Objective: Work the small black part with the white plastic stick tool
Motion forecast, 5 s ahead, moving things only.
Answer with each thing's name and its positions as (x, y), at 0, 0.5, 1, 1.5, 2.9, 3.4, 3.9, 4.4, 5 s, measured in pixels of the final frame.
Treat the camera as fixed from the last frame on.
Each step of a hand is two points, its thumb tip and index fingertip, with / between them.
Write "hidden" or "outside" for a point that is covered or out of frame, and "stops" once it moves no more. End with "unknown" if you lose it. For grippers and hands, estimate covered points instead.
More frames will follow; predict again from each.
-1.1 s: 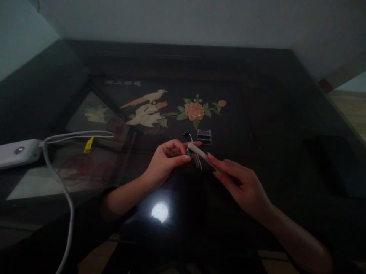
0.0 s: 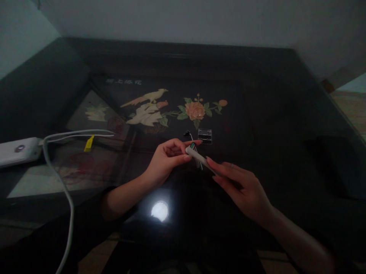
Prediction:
white plastic stick tool (toothbrush): (201, 159) (207, 152) (202, 160) (207, 152) (204, 155) (205, 155) (204, 156) (204, 155) (202, 160)
right hand: (216, 176)/(203, 160) (218, 169)/(208, 152) (215, 177)/(203, 160) (217, 170)/(207, 152) (218, 172)/(207, 155) (218, 172)/(207, 155) (216, 172)/(206, 155) (218, 171)/(206, 155) (216, 176)/(203, 160)

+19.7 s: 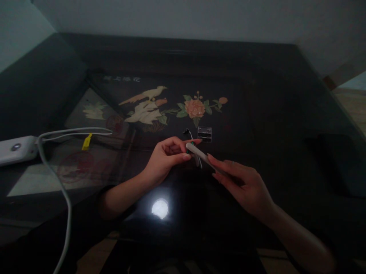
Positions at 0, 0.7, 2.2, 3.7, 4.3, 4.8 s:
white plastic stick tool (toothbrush): (202, 155) (207, 150) (201, 159) (198, 168) (214, 153) (219, 150)
small black razor cartridge with green strip: (190, 148) (190, 149) (191, 146) hidden (205, 163) (202, 169)
left hand: (194, 157)/(185, 153) (194, 158)/(184, 155) (194, 158)/(184, 153) (202, 173)/(196, 166) (202, 169)/(196, 159) (200, 176)/(196, 169)
right hand: (215, 174)/(205, 157) (217, 170)/(208, 151) (214, 177)/(202, 160) (208, 170)/(200, 175) (211, 164)/(211, 165) (204, 169)/(206, 168)

